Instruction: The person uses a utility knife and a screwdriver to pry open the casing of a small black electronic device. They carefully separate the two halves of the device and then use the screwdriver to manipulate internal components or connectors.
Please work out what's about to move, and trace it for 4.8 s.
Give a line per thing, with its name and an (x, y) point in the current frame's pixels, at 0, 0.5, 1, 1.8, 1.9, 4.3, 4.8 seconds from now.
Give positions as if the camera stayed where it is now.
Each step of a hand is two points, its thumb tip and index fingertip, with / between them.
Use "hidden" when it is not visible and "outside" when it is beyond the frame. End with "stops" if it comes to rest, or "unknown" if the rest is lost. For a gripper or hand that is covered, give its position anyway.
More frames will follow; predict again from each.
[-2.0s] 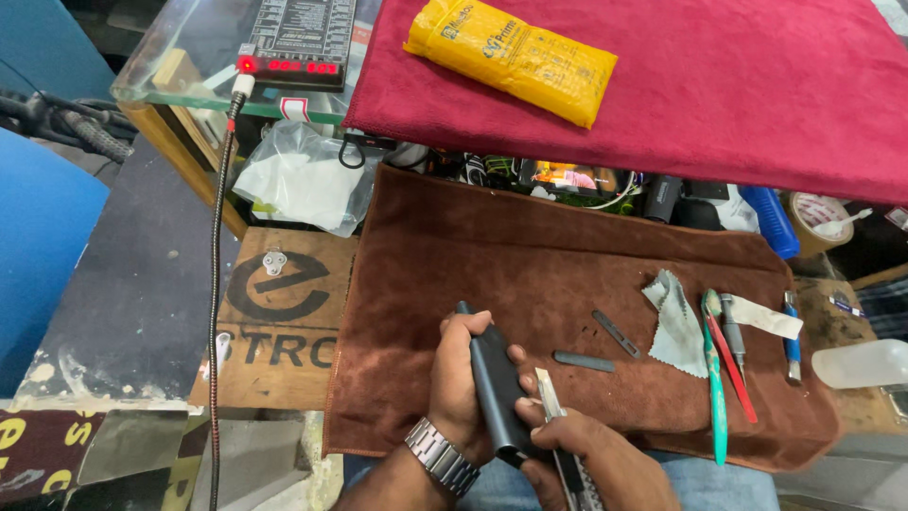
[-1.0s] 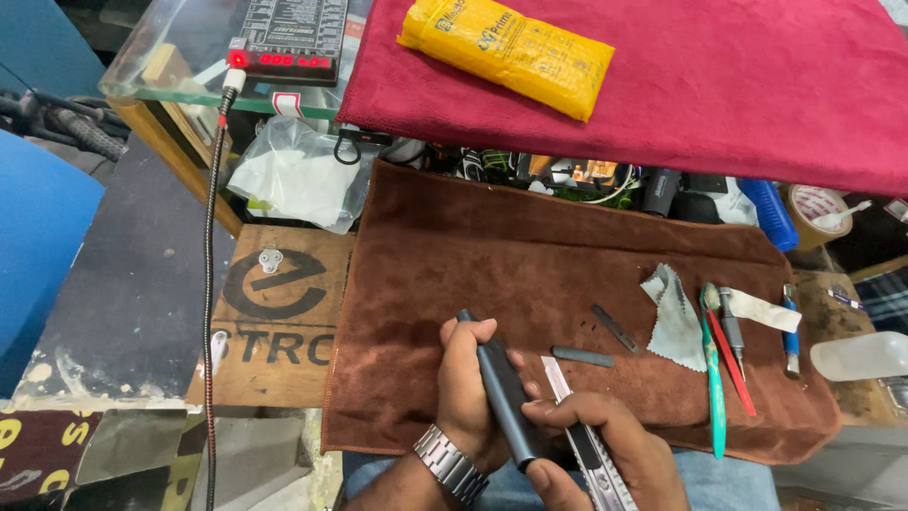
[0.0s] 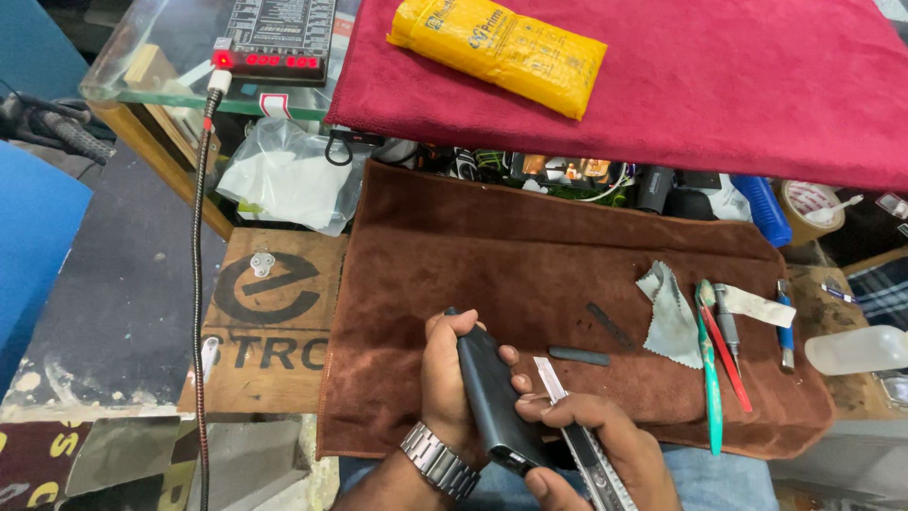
dark grey power bank: (494, 396) (459, 360) (512, 350) (540, 392) (542, 389) hidden hidden
silver utility knife: (585, 441) (612, 426) (646, 425) (624, 475) (634, 478) hidden hidden
black perforated end plate: hidden (462, 355) (517, 342) (548, 388) (547, 385) hidden hidden
left hand: (466, 310)/(480, 328) (509, 354)/(423, 317) (545, 362)/(494, 272) (569, 395)/(537, 325) (560, 392)/(531, 323) unknown
right hand: (528, 465)/(542, 416) (576, 420)/(573, 384) (607, 402)/(598, 365) (594, 451)/(602, 427) (599, 450)/(611, 425) (734, 190)/(744, 184) (760, 141)/(774, 136)

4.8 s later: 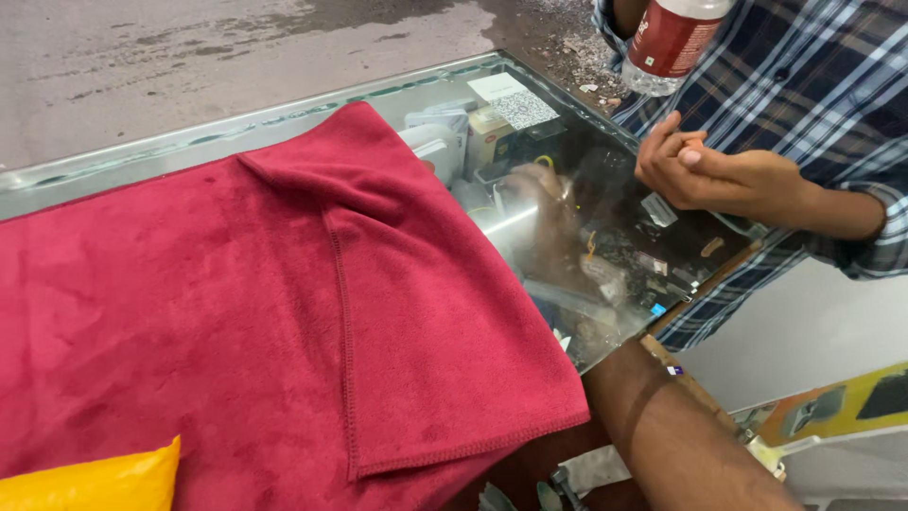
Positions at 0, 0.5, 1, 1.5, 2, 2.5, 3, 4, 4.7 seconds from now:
right hand: (503, 227)/(512, 216) outside/(478, 510) (491, 300)/(500, 296) (638, 329)/(616, 341) outside outside outside outside outside

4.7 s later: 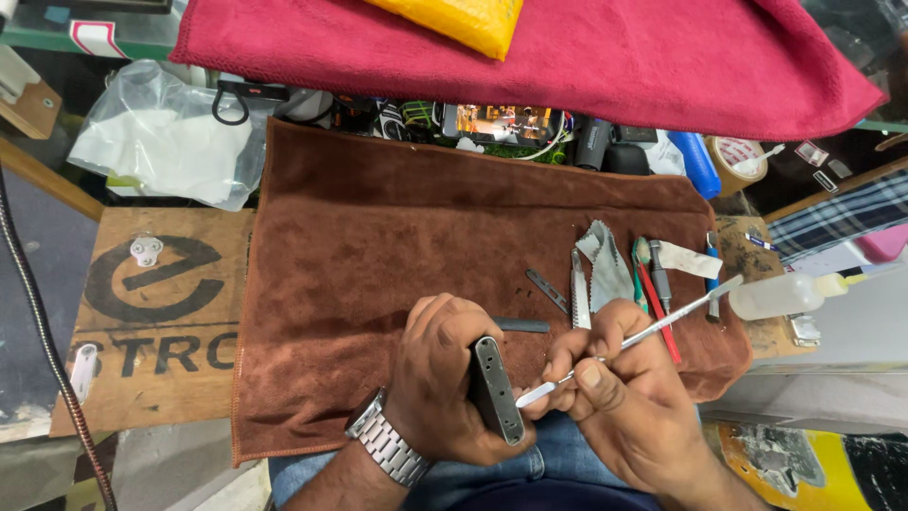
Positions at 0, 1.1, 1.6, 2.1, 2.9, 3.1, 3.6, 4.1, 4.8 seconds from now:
dark grey power bank: (492, 390) (460, 350) (460, 351) (462, 358) (513, 381) (501, 370) (486, 354) (487, 344) (473, 348)
thin metal pry tool: (634, 339) (572, 311) (542, 313) (585, 294) (651, 251) (577, 267) (569, 283) (611, 306) (569, 356)
black perforated end plate: (499, 389) (368, 396) hidden hidden (600, 282) (549, 281) (510, 275) stops
left hand: (526, 398)/(487, 328) (486, 381)/(476, 287) (495, 371)/(487, 312) (454, 318)/(485, 297) (559, 462)/(519, 281) (548, 435)/(508, 283) (527, 391)/(494, 284) (508, 377)/(501, 277) (506, 370)/(463, 295)
right hand: (596, 373)/(603, 354) (545, 330)/(552, 316) (526, 318)/(523, 314) (570, 292)/(569, 286) (611, 264)/(619, 270) (553, 276)/(553, 281) (570, 279)/(544, 298) (598, 336)/(587, 373) (527, 442)/(529, 372)

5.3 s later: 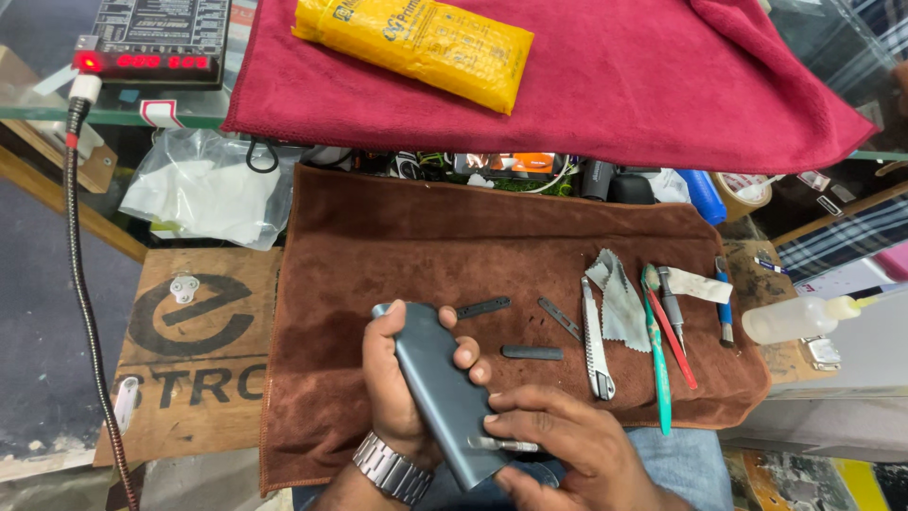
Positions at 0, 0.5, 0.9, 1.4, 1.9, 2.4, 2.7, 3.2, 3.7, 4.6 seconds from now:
dark grey power bank: (445, 395) (446, 391) (445, 389) (442, 386) (449, 382) (494, 377) (539, 348) (533, 402) (510, 401) (522, 399)
thin metal pry tool: (532, 449) (531, 428) (519, 453) (510, 444) (619, 373) (592, 370) (692, 306) (597, 346) (696, 364) (664, 456)
left hand: (392, 307)/(446, 319) (391, 309)/(449, 327) (398, 310)/(450, 331) (403, 315)/(444, 333) (385, 314)/(456, 324) (424, 323)/(463, 315) (494, 357)/(454, 294) (565, 422)/(524, 326) (573, 410)/(506, 368) (570, 408)/(513, 369)
right hand: (501, 487)/(495, 427) (504, 462)/(496, 417) (504, 466)/(498, 431) (494, 455)/(489, 424) (594, 397)/(555, 403) (565, 416)/(561, 412) (601, 359)/(636, 344) (528, 426)/(583, 403) (715, 355)/(658, 363) (617, 433)/(661, 430)

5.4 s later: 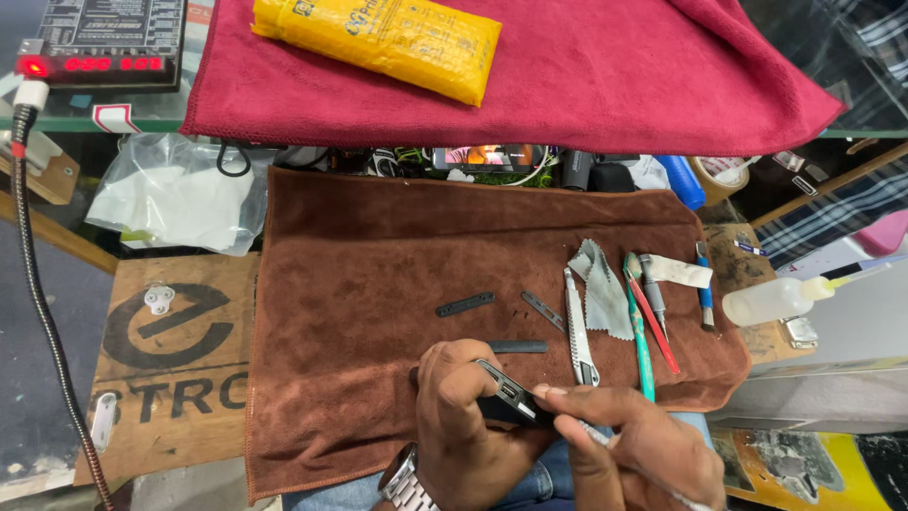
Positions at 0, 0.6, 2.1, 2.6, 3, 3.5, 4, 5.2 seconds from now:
dark grey power bank: (508, 397) (512, 410) (515, 400) (518, 420) (511, 421) (512, 419) (524, 423) (504, 405)
thin metal pry tool: (624, 454) (665, 336) (584, 478) (696, 362) (688, 361) (605, 338) (666, 333) (590, 333)
left hand: (563, 398)/(491, 381) (553, 406)/(496, 388) (562, 395)/(501, 381) (562, 414)/(498, 395) (547, 421)/(493, 393) (546, 427)/(502, 389) (554, 430)/(512, 389) (533, 409)/(499, 369)
right hand: (566, 413)/(570, 419) (594, 374)/(622, 348) (555, 443)/(558, 417) (595, 397)/(634, 384) (578, 399)/(619, 390) (580, 363)/(582, 343) (581, 388)/(604, 371) (566, 356)/(572, 343)

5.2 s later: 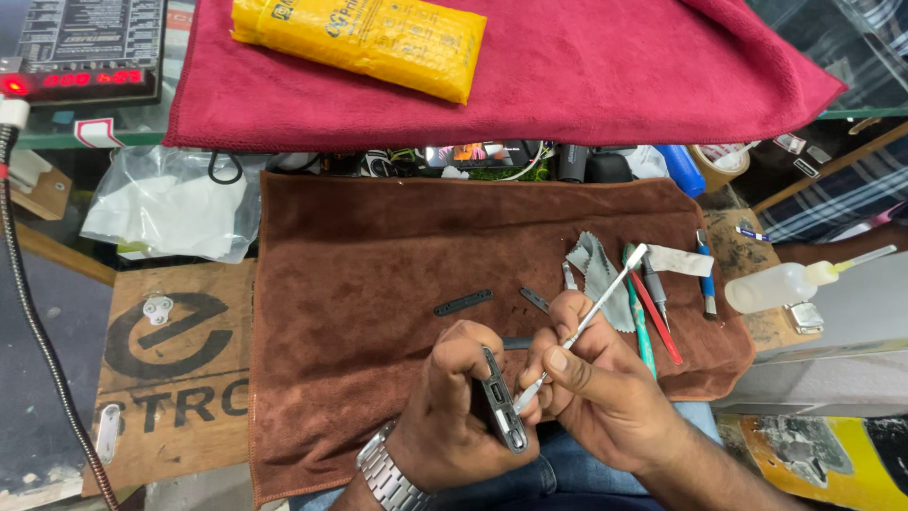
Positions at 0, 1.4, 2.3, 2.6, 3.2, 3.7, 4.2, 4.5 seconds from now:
thin metal pry tool: (583, 325) (656, 344) (674, 427) (662, 406) (640, 366) (643, 359) (550, 442) hidden
left hand: (529, 404)/(490, 366) (536, 394)/(495, 368) (544, 385)/(475, 349) (528, 376)/(472, 350) (557, 385)/(468, 357) (537, 380)/(470, 358) (526, 370)/(468, 357) (526, 374)/(465, 356)
right hand: (559, 350)/(566, 337) (637, 353)/(627, 345) (574, 403)/(582, 399) (522, 428)/(565, 435) (554, 375)/(573, 368) (567, 380)/(588, 369) (538, 446)/(557, 431) (526, 421)/(528, 415)

